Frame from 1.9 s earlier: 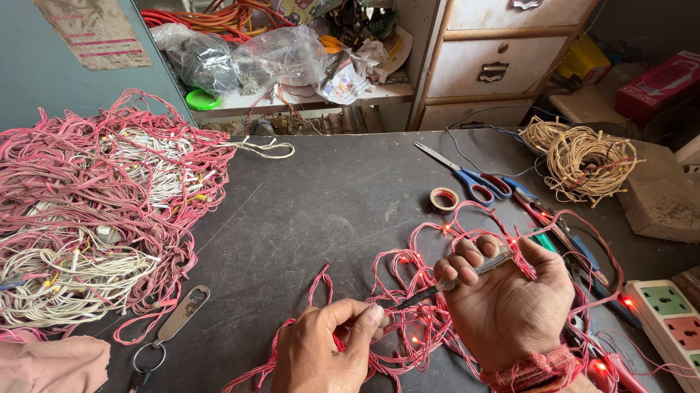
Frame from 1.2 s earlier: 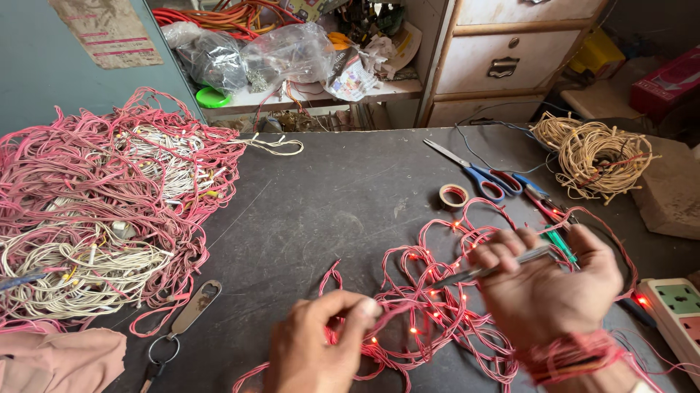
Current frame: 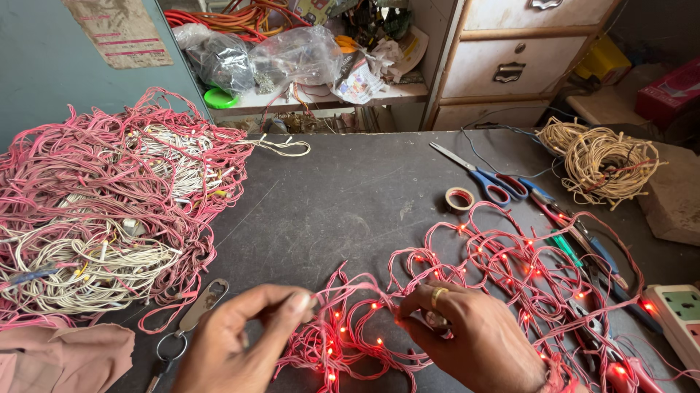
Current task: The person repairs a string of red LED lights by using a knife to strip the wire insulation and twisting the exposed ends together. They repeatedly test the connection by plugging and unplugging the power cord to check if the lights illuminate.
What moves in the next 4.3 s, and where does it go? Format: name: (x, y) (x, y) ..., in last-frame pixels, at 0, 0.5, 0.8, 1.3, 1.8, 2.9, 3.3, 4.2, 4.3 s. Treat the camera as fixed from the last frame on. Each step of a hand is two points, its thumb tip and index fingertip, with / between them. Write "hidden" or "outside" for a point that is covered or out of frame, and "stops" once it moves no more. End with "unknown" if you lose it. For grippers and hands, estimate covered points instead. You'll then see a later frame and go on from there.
clear-handled tester screwdriver with black shaft: (436, 320) (459, 301) (416, 326) (443, 312) (477, 339) (471, 327) (479, 319) (478, 313) (494, 303)
string of lit red LED lights: (465, 278) (458, 286) (457, 287) (462, 287) (451, 284) (463, 283) (462, 281) (462, 294) (447, 296)
left hand: (299, 304)/(313, 300) (260, 356)/(259, 348) (262, 359)/(260, 350) (243, 342)/(239, 332) (278, 302)/(274, 280) (394, 310)/(388, 289) (401, 317)/(397, 304) (396, 305)/(400, 306) (393, 300)/(396, 301)
right hand: (407, 326)/(403, 306) (435, 308)/(420, 289) (408, 327)/(381, 300) (418, 304)/(408, 286) (436, 310)/(429, 289) (420, 329)/(415, 316) (424, 324)/(423, 303) (444, 302)/(436, 303) (518, 262)/(471, 291)

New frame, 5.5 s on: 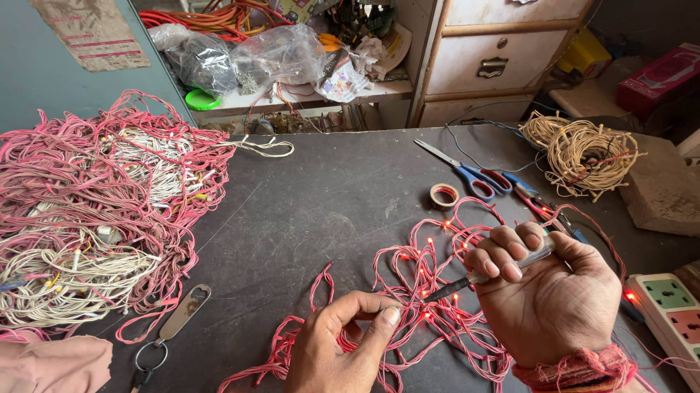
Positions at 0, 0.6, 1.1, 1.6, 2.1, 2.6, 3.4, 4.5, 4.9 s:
clear-handled tester screwdriver with black shaft: (486, 271) (481, 272) (482, 274) (480, 274) (477, 277) (478, 276) (480, 273) (447, 296) (427, 301)
string of lit red LED lights: (445, 300) (445, 294) (448, 287) (443, 287) (443, 289) (444, 287) (445, 285) (444, 270) (441, 273)
left hand: (392, 316)/(395, 315) (396, 308)/(399, 305) (393, 313)/(389, 315) (396, 314)/(392, 317) (400, 316)/(394, 319) (399, 314)/(395, 318) (400, 311)/(397, 316) (235, 310)/(238, 310) (148, 336)/(158, 327)
right hand: (557, 231)/(544, 247) (552, 229)/(534, 242) (549, 233)/(526, 243) (552, 230)/(531, 242) (550, 234)/(528, 249) (550, 234)/(530, 251) (588, 225)/(525, 233) (408, 311)/(407, 297) (382, 307)/(388, 301)

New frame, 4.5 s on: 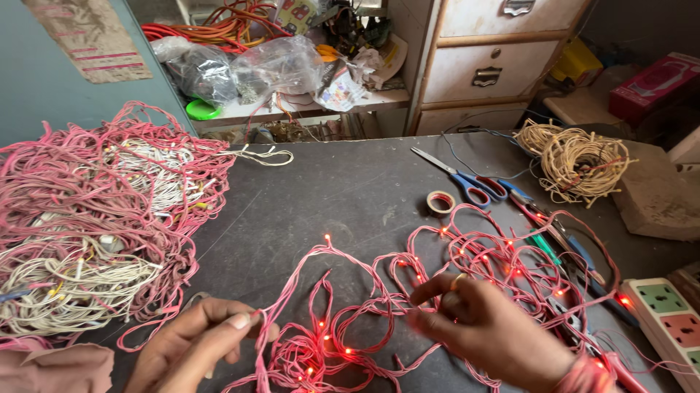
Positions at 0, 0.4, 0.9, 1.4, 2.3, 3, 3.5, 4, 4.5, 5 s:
clear-handled tester screwdriver with black shaft: (452, 305) (431, 310) (444, 318) (434, 333) (426, 330) (452, 307) (415, 332) (431, 320) (444, 316) (439, 321)
left hand: (242, 319)/(245, 318) (157, 344)/(166, 336) (354, 324)/(354, 283) (355, 320)/(347, 327) (360, 331)/(353, 329) (313, 314)/(306, 307) (232, 330)/(241, 321) (183, 331)/(160, 280) (347, 324)/(344, 302) (355, 321)/(349, 306)
right hand: (413, 319)/(412, 305) (387, 315)/(393, 309) (405, 327)/(391, 312) (398, 352)/(410, 344) (391, 335)/(401, 306) (410, 314)/(403, 290) (386, 340)/(384, 300) (394, 317)/(388, 310) (399, 326)/(403, 315) (403, 329)/(419, 324)

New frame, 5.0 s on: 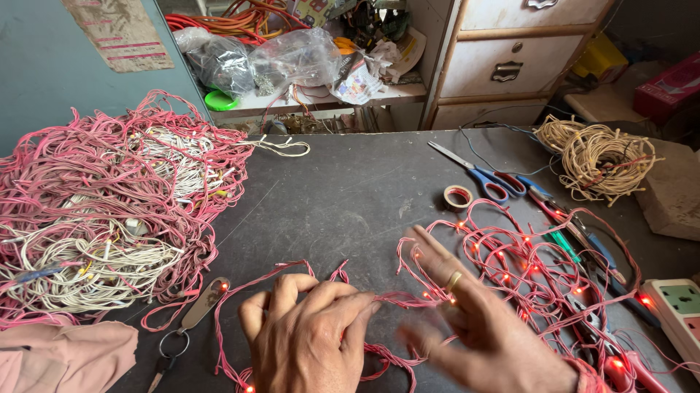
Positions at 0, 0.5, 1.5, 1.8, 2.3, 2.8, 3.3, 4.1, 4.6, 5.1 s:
clear-handled tester screwdriver with black shaft: (457, 313) (497, 279) (533, 266) (561, 269) (536, 263) (407, 340) (447, 324) (473, 314) (470, 310) (482, 307)
string of lit red LED lights: (465, 278) (455, 288) (467, 295) (469, 293) (448, 296) (456, 292) (465, 272) (462, 286) stops
left hand: (373, 310)/(368, 295) (363, 309)/(358, 291) (247, 290)/(237, 273) (105, 294)/(104, 280) (186, 303)/(174, 295) (192, 334)/(201, 321) (188, 321)/(165, 280) (385, 323)/(377, 312) stops
right hand: (420, 320)/(436, 315) (460, 282)/(445, 255) (488, 270)/(494, 274) (522, 278)/(534, 287) (483, 272)/(502, 271) (377, 341)/(370, 299) (414, 312)/(409, 293) (422, 318)/(420, 300) (435, 308)/(436, 307) (431, 305)/(432, 289)

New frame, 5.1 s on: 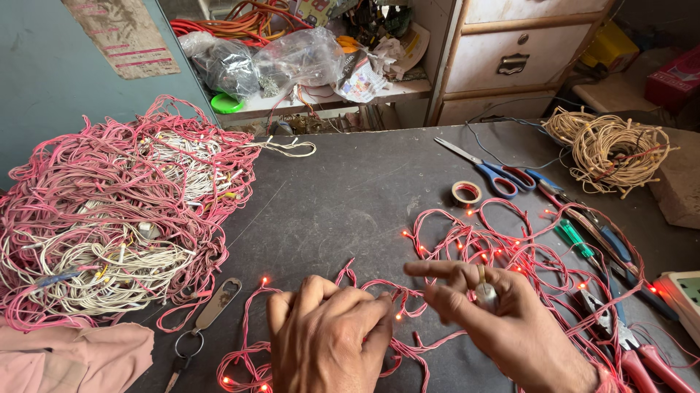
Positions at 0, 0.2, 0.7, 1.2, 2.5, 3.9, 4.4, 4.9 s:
clear-handled tester screwdriver with black shaft: (488, 300) (477, 298) (478, 304) (484, 302) (481, 298) (471, 302) (493, 305) (500, 308)
left hand: (389, 322)/(383, 311) (390, 319)/(384, 309) (397, 306)/(388, 299) (407, 314)/(401, 310) (420, 315)/(413, 316) (415, 328)/(408, 323) (418, 314)/(411, 314) (428, 317)/(419, 314)
right hand: (436, 299)/(437, 284) (439, 301)/(435, 274) (418, 306)/(413, 294) (423, 308)/(416, 292) (436, 292)/(432, 309) (426, 291)/(429, 319) (440, 301)/(428, 300) (450, 304)/(439, 302)

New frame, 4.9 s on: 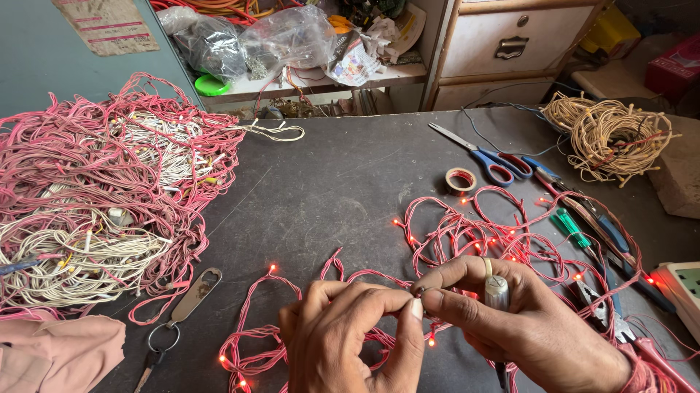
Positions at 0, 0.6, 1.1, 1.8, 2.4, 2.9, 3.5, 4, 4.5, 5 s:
clear-handled tester screwdriver with black shaft: (498, 305) (512, 298) (499, 293) (507, 297) (515, 294) (495, 305) (505, 313) (482, 318) (506, 293) (533, 264)
string of lit red LED lights: (458, 260) (455, 277) (455, 276) (456, 276) (454, 276) (457, 281) (457, 276) (458, 275) (449, 286) (459, 285)
left hand: (420, 315)/(410, 311) (409, 304)/(400, 294) (411, 309)/(402, 298) (410, 313)/(398, 292) (410, 318)/(400, 299) (417, 313)/(407, 296) (402, 313)/(406, 294) (403, 309)/(396, 296) (404, 299)/(404, 291) (420, 300)/(415, 296)
right hand: (444, 300)/(431, 297) (473, 314)/(476, 318) (476, 312)/(487, 322) (445, 305)/(436, 291) (459, 287)/(448, 280) (443, 307)/(426, 275) (451, 323)/(433, 312) (424, 332)/(431, 319) (467, 267)/(460, 279) (615, 218)/(606, 233)

